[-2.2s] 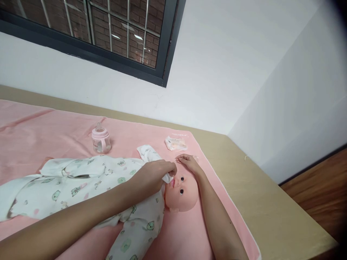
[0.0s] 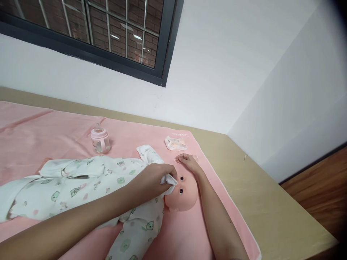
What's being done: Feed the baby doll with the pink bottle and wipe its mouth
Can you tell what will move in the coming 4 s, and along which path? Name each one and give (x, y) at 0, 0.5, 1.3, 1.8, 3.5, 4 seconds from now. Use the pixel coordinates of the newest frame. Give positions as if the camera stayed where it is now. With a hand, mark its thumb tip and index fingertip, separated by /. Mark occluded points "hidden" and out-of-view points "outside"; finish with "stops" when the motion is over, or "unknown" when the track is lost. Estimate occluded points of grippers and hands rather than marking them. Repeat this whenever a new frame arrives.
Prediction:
pink baby bottle: (100, 140) (100, 140) (100, 140) (100, 140) hidden (107, 134)
white folded wipe: (169, 183) (161, 165) (154, 152) (184, 155) (179, 143) (179, 143)
left hand: (165, 183)/(174, 183) (164, 168)/(162, 163) (143, 146)/(144, 143) (86, 114)/(89, 116) unknown
right hand: (178, 158)/(177, 158) (179, 157)/(177, 157) (160, 154)/(160, 154) (186, 152)/(181, 145) (192, 160)/(200, 153) (192, 153)/(199, 150)

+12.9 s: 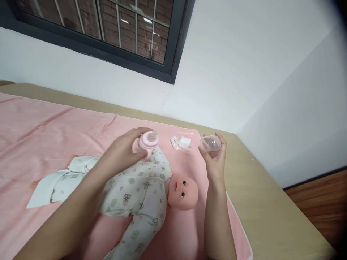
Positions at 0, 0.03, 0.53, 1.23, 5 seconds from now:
pink baby bottle: (145, 144) (143, 141) (126, 137) hidden (118, 142)
clear bottle cap: (211, 144) (211, 143) (195, 160) stops
left hand: (145, 149)/(153, 132) (142, 147)/(149, 130) (126, 140)/(125, 128) unknown
right hand: (202, 147)/(216, 134) (202, 147)/(214, 136) (191, 161)/(197, 154) (191, 161)/(198, 152) (150, 180)/(156, 183)

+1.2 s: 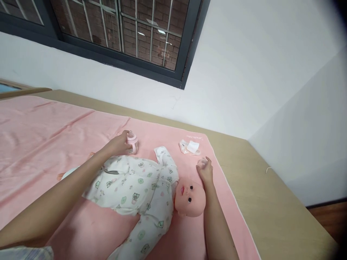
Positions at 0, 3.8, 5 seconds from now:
pink baby bottle: hidden (130, 143) (153, 179)
right hand: (198, 165)/(206, 157) (157, 182)/(163, 184) unknown

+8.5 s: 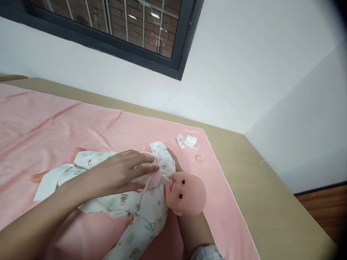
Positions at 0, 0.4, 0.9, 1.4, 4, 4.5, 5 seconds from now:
baby doll in printed onesie: hidden (125, 189) (127, 187) (130, 187) hidden (135, 197) (135, 195)
pink baby bottle: (150, 178) (129, 142) (117, 136) (116, 138) stops
left hand: (144, 183)/(160, 169) (132, 151)/(133, 128) (120, 139)/(118, 127) (117, 142)/(115, 130) unknown

